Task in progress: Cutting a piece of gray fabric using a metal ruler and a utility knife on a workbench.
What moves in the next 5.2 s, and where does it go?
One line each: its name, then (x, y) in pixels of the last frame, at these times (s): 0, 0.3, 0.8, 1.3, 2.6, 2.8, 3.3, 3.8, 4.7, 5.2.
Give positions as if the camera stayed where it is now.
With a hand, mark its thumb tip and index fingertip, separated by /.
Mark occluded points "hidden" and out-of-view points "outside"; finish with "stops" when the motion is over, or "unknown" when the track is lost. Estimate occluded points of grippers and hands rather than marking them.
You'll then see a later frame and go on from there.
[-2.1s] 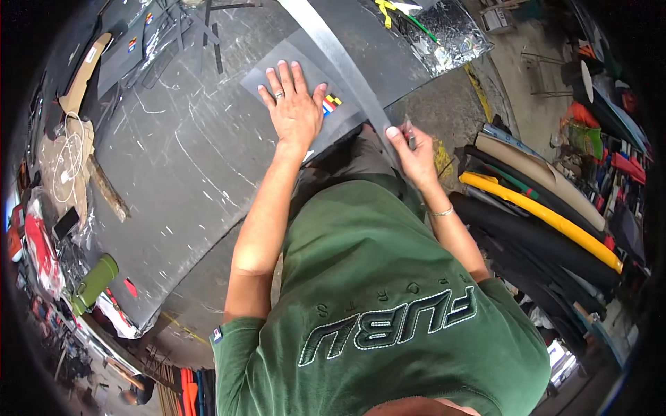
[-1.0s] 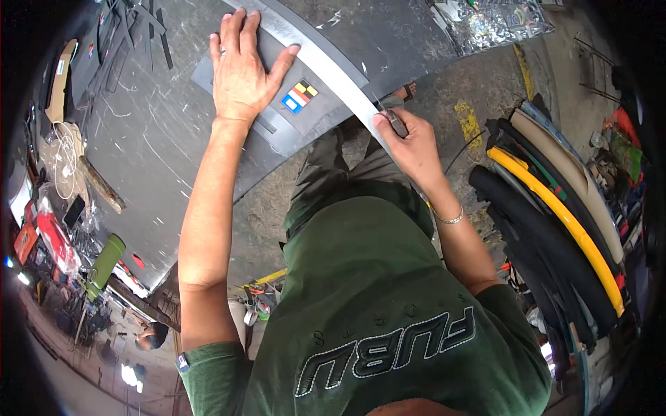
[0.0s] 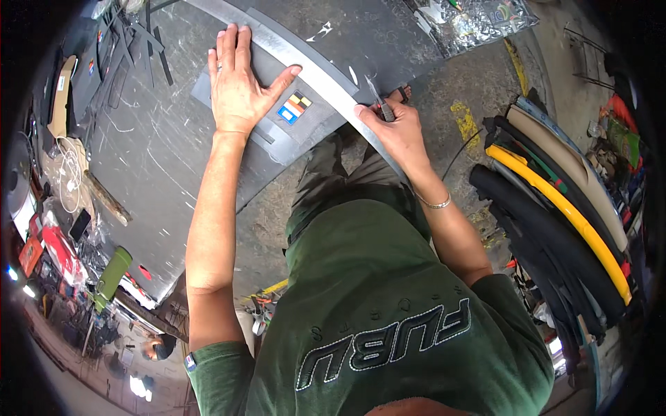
utility knife: (383, 105) (383, 105) (381, 100) (382, 101) (388, 104) (389, 104) (390, 104) (386, 98) (381, 95) (379, 92)

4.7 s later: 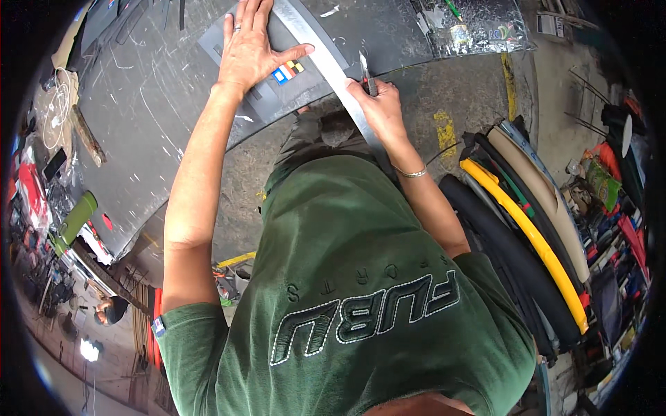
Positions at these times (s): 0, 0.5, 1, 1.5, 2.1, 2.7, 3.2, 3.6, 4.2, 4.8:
long metal ruler: (321, 56) (320, 54) (313, 45) (315, 43) (326, 48) (319, 50) stops

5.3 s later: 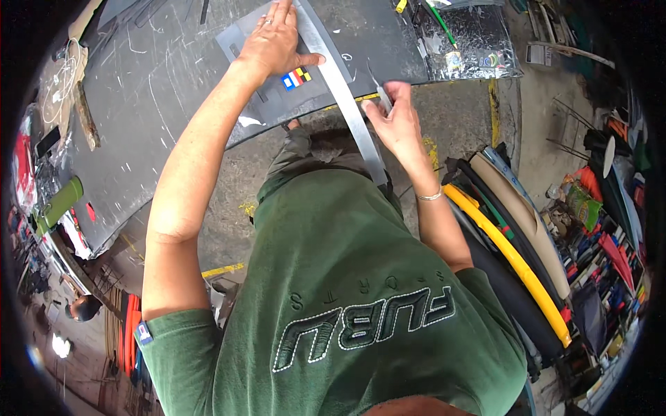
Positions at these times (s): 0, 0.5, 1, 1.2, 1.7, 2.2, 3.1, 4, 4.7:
long metal ruler: (329, 67) (331, 73) (335, 76) (334, 76) (338, 77) (331, 79) (339, 81) stops
utility knife: (383, 96) (320, 23) (322, 23) (323, 23) (323, 21) (334, 42) (354, 84) hidden (335, 53)
left hand: (322, 64)/(296, 1) (322, 63)/(296, 9) (318, 56)/(299, 7) (322, 60)/(301, 9) (320, 58)/(300, 9) (326, 55)/(303, 8) (336, 58)/outside (323, 65)/(291, 6) (326, 70)/(301, 10)
right hand: (370, 98)/(385, 88) (331, 36)/(328, 9) (334, 36)/(329, 9) (335, 36)/(329, 10) (334, 29)/(329, 6) (333, 47)/(328, 20) (365, 99)/(358, 69) outside outside

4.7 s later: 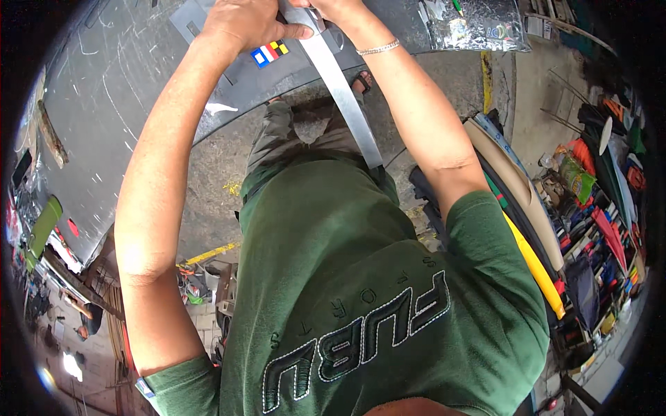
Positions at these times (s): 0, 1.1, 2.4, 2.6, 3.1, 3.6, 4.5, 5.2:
long metal ruler: (318, 52) (319, 55) (300, 14) (305, 9) outside (393, 3) (402, 30) (278, 24)
utility knife: (315, 19) hidden (382, 87) (375, 78) (432, 98) (439, 93) (430, 121) (348, 116)
gray fabric piece with flag logo: (258, 40) (258, 40) (259, 28) (263, 33) (285, 2) (317, 2) stops
left hand: (305, 40)/outside (305, 44)/outside (272, 18)/outside (269, 19)/outside (257, 54)/(232, 24) (223, 56)/(213, 25) (268, 51)/(229, 2) (273, 33)/outside
right hand: outside outside (370, 103)/(379, 94) (364, 93)/(377, 89) (424, 95)/(439, 92) (431, 89)/(441, 87) (413, 108)/(415, 121) (338, 114)/(355, 117)

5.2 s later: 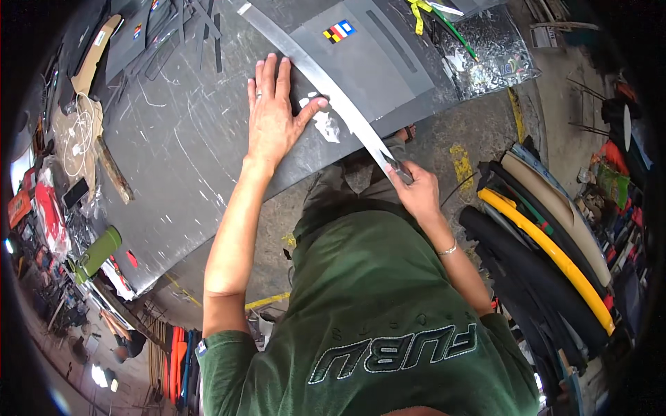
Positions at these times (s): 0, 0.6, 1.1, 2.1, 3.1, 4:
long metal ruler: (329, 90) (334, 100) (331, 95) (334, 105) (327, 111) (337, 105)
utility knife: (400, 171) (394, 152) (392, 142) (382, 142) (368, 158) (388, 136)
left hand: (331, 103)/(288, 61) (329, 93)/(293, 50) (325, 87)/(290, 49) (324, 90)/(288, 46) (300, 79)/(284, 52) (326, 90)/(293, 46)
right hand: (391, 169)/(405, 171) (380, 154)/(384, 160) (377, 144)/(379, 152) (366, 142)/(372, 152) (366, 163)/(371, 151) (372, 141)/(375, 145)

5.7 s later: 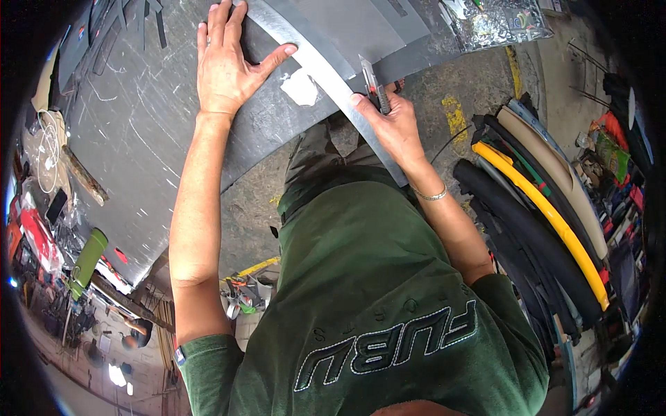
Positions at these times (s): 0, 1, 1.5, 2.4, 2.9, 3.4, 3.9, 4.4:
long metal ruler: (312, 62) (292, 43) (291, 43) (294, 45) (302, 48) (315, 65) stops
left hand: (290, 52)/(241, 5) (298, 55)/(246, 5) (299, 56)/(247, 5) (300, 55)/(247, 7) (305, 46)/(258, 7) (313, 60)/(256, 7) unknown

